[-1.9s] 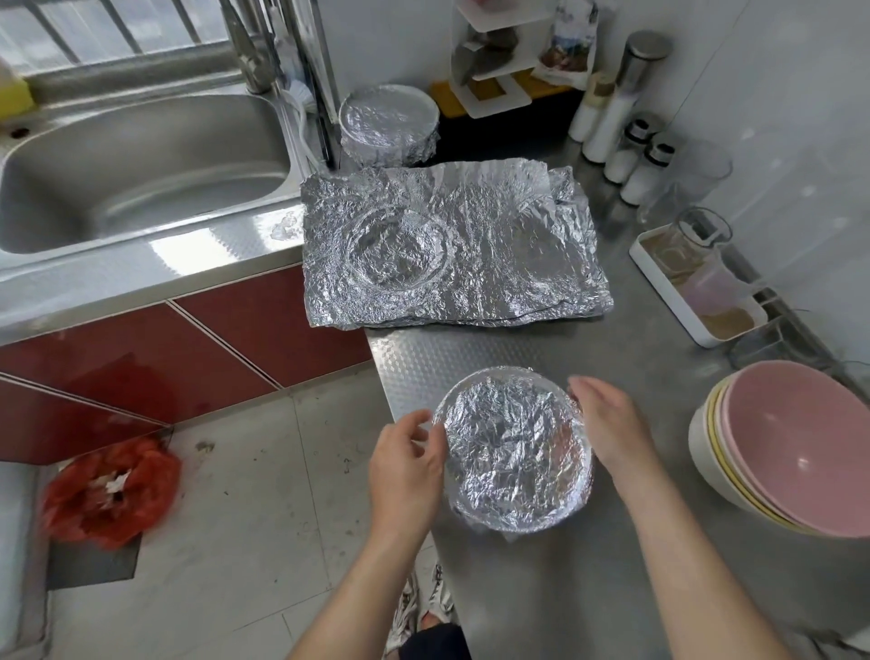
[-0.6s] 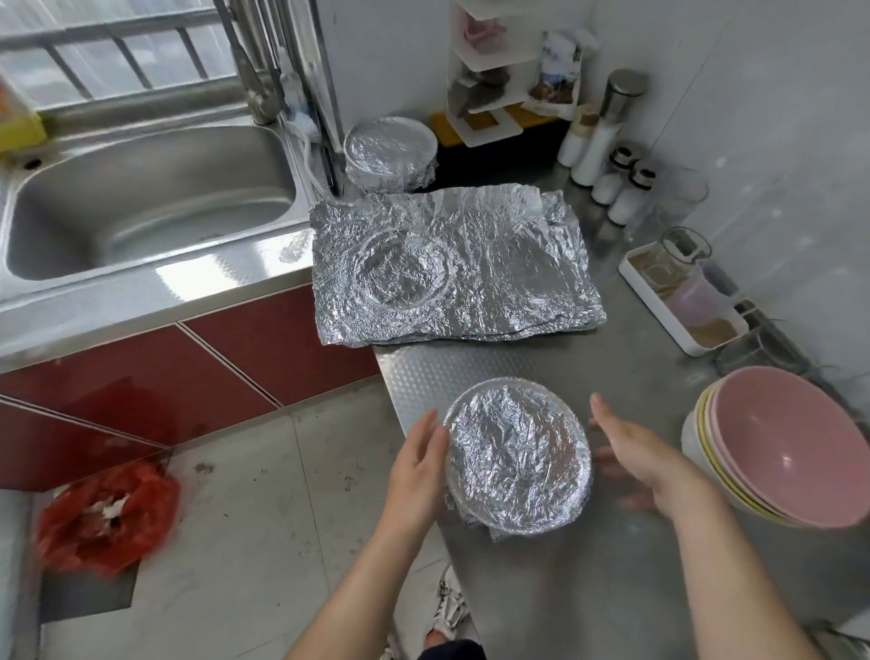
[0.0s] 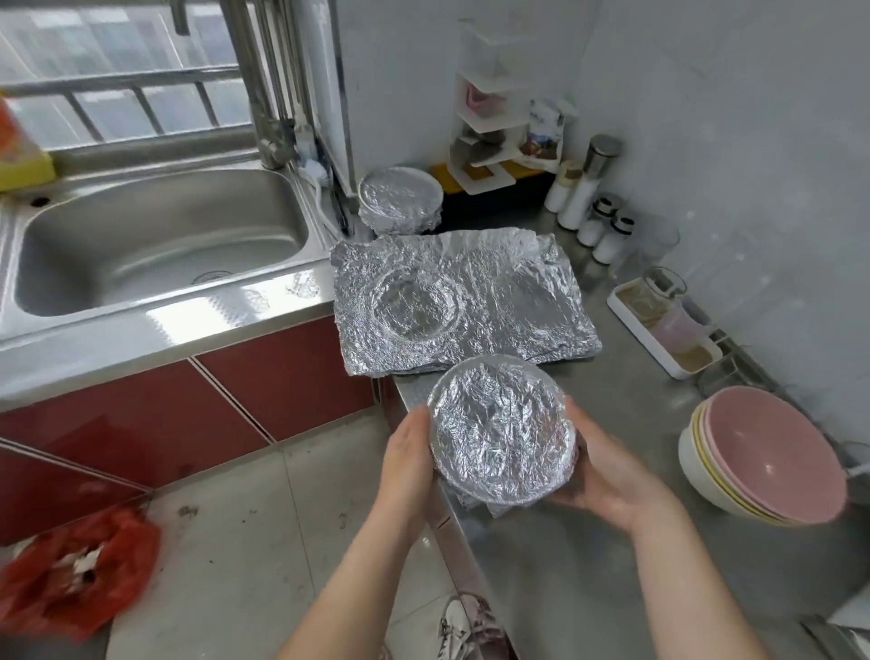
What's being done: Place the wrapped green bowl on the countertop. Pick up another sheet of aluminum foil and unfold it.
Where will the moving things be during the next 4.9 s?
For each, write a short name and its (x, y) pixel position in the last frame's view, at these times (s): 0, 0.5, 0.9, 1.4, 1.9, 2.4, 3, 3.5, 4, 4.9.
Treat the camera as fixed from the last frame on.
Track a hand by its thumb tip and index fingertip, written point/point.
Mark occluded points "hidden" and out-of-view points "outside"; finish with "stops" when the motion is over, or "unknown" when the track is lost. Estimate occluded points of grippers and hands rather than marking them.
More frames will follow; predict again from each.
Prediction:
foil-wrapped green bowl: (502, 431) (424, 322) (440, 289) (490, 253) (490, 227) (520, 220) (534, 201) stops
stack of aluminum foil sheets: (462, 299) (462, 299) (462, 315) (467, 362) (478, 362) (478, 362) (478, 362) (482, 367) (484, 360) (509, 343)
left hand: (432, 404)/(456, 411) (366, 328)/(381, 347) (393, 292)/(404, 300) (442, 240)/(452, 257) (453, 216)/(460, 226) (489, 219)/(485, 229) (505, 233)/(511, 227) (402, 347)/(371, 308) (362, 342)/(362, 335) (404, 206)/(408, 198)
right hand: (561, 398)/(533, 417) (531, 311)/(535, 317) (545, 327)/(597, 315) (567, 386)/(584, 365) (554, 257)/(564, 244) (540, 234)/(540, 238) (550, 214)/(562, 209) (566, 301)/(581, 273) (574, 378)/(598, 351) (566, 346)/(570, 341)

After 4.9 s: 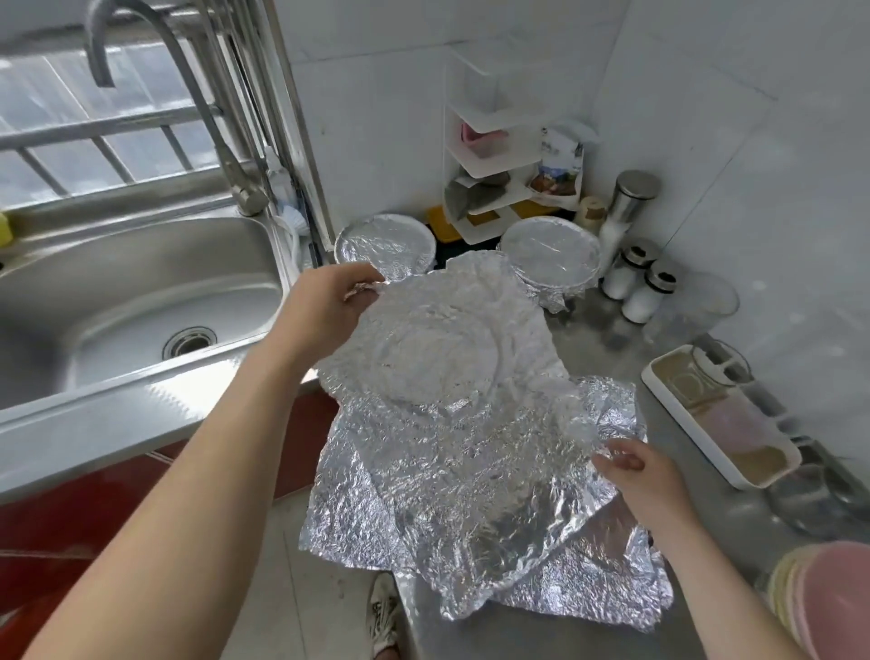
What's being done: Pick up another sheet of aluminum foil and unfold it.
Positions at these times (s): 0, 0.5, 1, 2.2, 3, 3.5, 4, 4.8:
single aluminum foil sheet: (465, 422) (464, 467) (468, 459) (461, 422) (460, 404) (456, 408) (458, 412) (497, 424)
left hand: (373, 293)/(379, 281) (358, 550)/(426, 506) (341, 559)/(387, 535) (382, 493)/(373, 513) (480, 475)/(463, 428) (473, 485)/(454, 431) (435, 499)/(388, 437) (405, 468)/(381, 444)
right hand: (590, 457)/(596, 448) (573, 476)/(582, 458) (608, 535)/(585, 478) (558, 505)/(576, 514) (475, 460)/(486, 413) (471, 470)/(483, 426) (464, 477)/(486, 424) (565, 467)/(598, 454)

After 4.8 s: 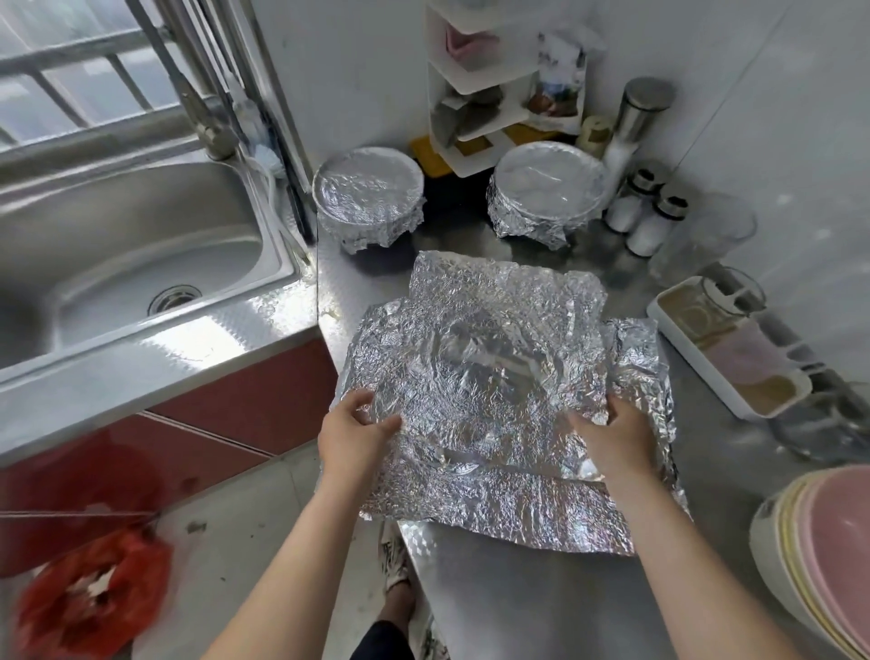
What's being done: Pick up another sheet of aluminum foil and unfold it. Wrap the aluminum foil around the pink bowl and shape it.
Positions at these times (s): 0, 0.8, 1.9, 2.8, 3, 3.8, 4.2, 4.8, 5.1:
stack of aluminum foil sheets: (506, 476) (423, 352) (470, 363) stops
single aluminum foil sheet: (495, 367) (522, 311) (505, 506) (524, 526) (533, 519) (505, 499) (509, 501) (521, 342) (531, 369)
pink bowl: (839, 551) (839, 551) (839, 551) (839, 551) (839, 551) outside (851, 467) (583, 465) (536, 523)
left hand: (401, 416)/(375, 393) (329, 377)/(301, 375) (387, 512)/(397, 501) (412, 510)/(417, 493) (419, 506)/(427, 502) (551, 625)/(546, 559) (542, 597)/(533, 612) (349, 444)/(330, 436) (370, 456)/(371, 444)
right hand: (566, 407)/(600, 393) (589, 378)/(594, 367) (600, 513)/(606, 519) (606, 491)/(628, 487) (617, 481)/(641, 487) (834, 573)/(832, 574) (847, 603)/(830, 587) (607, 587)/(576, 575) (599, 586)/(586, 530)

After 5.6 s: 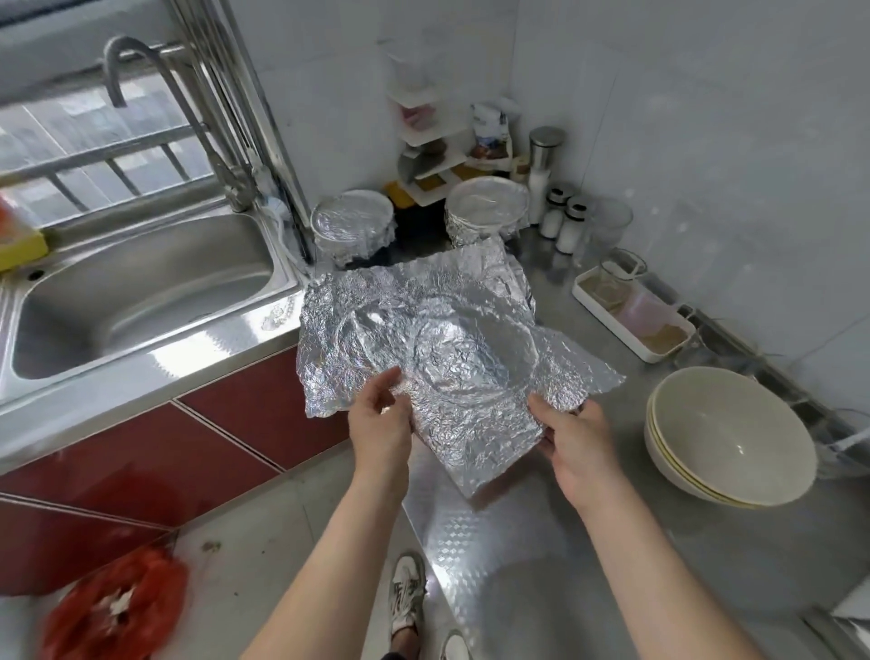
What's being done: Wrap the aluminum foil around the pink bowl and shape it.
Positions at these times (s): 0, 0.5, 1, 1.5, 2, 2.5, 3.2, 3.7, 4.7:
single aluminum foil sheet: (469, 365) (505, 379) (497, 396) (457, 257) (466, 411) (454, 416) (454, 429) (451, 423) (444, 417)
pink bowl: (462, 425) (447, 420) (473, 456) (473, 456) hidden hidden hidden hidden hidden
left hand: (401, 402)/(401, 372) (419, 426)/(421, 417) (454, 427)/(475, 391) (387, 307)/(388, 358) (457, 495)/(481, 453) (480, 513)/(483, 477) (367, 453)/(344, 429) (453, 481)/(456, 464) (455, 478)/(443, 464)
right hand: (526, 397)/(546, 392) (556, 410)/(556, 393) (560, 390)/(549, 386) (560, 356)/(568, 338) (526, 423)/(536, 410) (518, 411)/(551, 375) (535, 434)/(546, 415) (539, 428)/(545, 425) (524, 409)/(530, 414)

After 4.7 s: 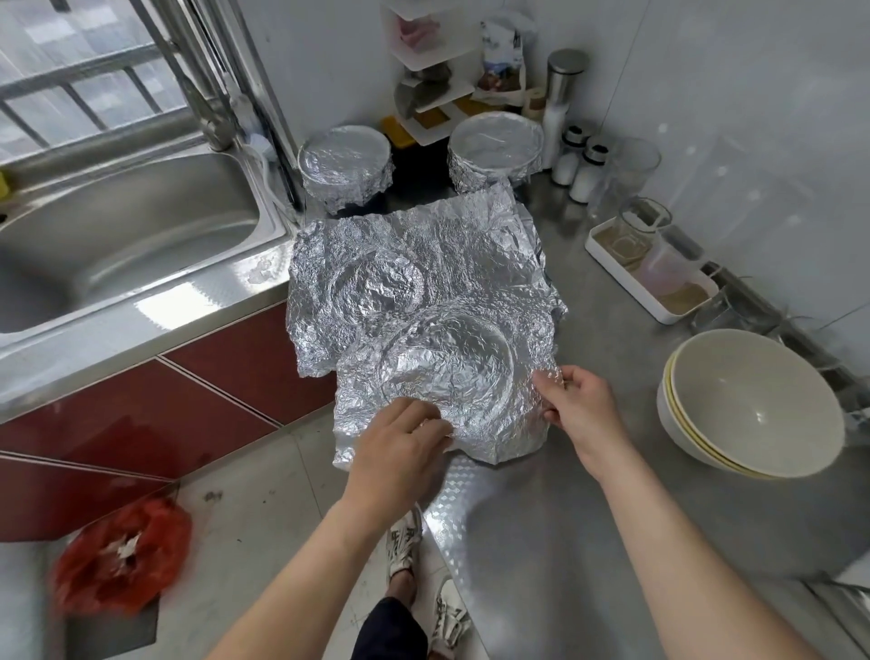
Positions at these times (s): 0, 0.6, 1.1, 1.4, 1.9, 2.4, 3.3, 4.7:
single aluminum foil sheet: (446, 380) (452, 375) (444, 398) (444, 394) (448, 396) (447, 392) (452, 392) (462, 386)
left hand: (456, 444)/(444, 429) (463, 436)/(456, 430) (472, 459)/(468, 420) (490, 437)/(477, 375) (487, 442)/(473, 380) (473, 461)/(468, 450) (455, 470)/(455, 463) (470, 461)/(467, 458)
right hand: (532, 372)/(538, 378) (536, 381)/(539, 382) (539, 386)/(540, 389) (542, 381)/(532, 403) (549, 394)/(542, 396) (499, 455)/(489, 446) (466, 454)/(462, 447) (476, 467)/(478, 457)

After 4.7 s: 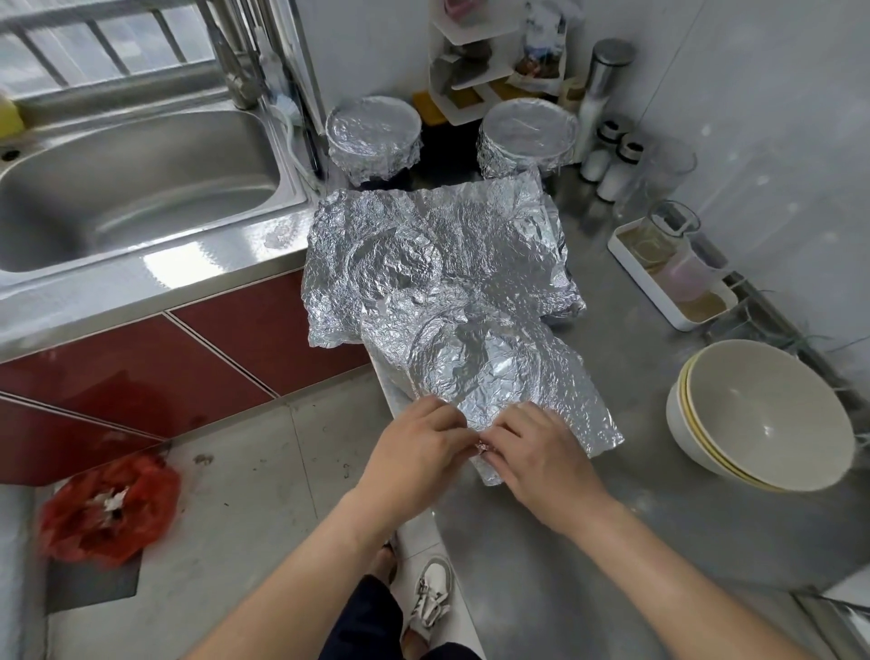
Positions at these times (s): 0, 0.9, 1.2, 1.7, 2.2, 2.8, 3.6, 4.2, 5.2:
single aluminum foil sheet: (478, 370) (479, 386) (483, 379) (483, 377) (481, 400) (472, 405) (472, 406) (473, 403) (483, 394)
pink bowl: (473, 378) (490, 392) (493, 390) (492, 388) (495, 390) (493, 393) (499, 390) (500, 387) (507, 392)
left hand: (481, 444)/(476, 442) (544, 454)/(551, 441) (497, 468)/(489, 465) (495, 448)/(479, 464) (450, 407)/(428, 375) (383, 412)/(358, 399) (370, 432)/(365, 427) (354, 434)/(341, 420) (506, 458)/(500, 455)
right hand: (485, 452)/(488, 442) (583, 424)/(564, 408) (534, 475)/(517, 459) (534, 452)/(518, 455) (574, 418)/(551, 418) (542, 420)/(556, 458) (558, 417)/(578, 435) (558, 411)/(569, 436) (548, 428)/(565, 453)

